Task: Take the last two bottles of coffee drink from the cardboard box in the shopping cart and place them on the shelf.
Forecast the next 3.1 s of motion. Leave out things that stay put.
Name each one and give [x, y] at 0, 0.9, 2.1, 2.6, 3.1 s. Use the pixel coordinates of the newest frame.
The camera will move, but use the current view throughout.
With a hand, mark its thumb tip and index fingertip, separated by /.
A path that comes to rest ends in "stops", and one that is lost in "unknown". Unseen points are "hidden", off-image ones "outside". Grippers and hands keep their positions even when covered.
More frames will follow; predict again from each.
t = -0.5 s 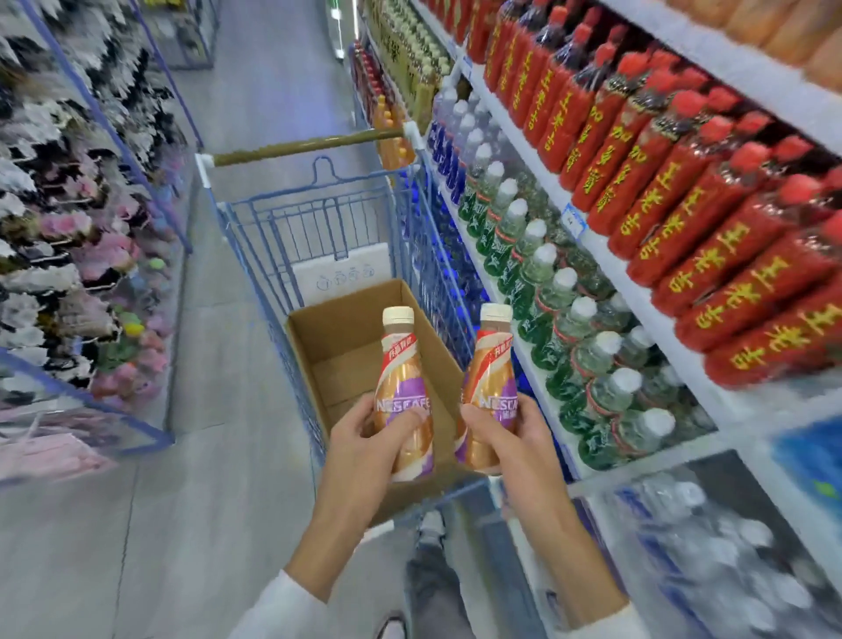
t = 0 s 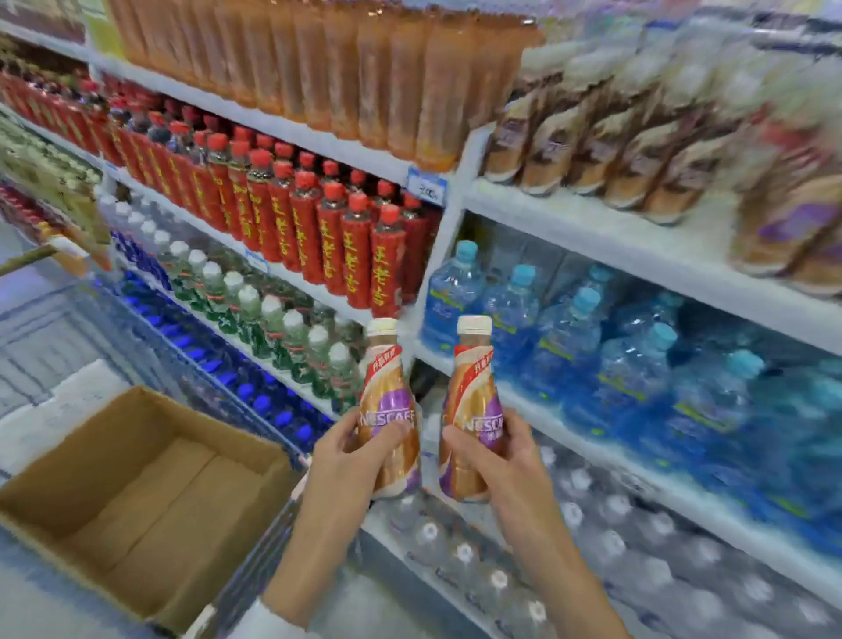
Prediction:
Nescafe coffee bottle with purple label: [388, 408] outside outside outside outside
Nescafe coffee bottle with purple label: [471, 408] outside outside outside outside
left hand: [403, 427]/[399, 416] outside outside outside outside
right hand: [444, 437]/[462, 415] outside outside outside outside

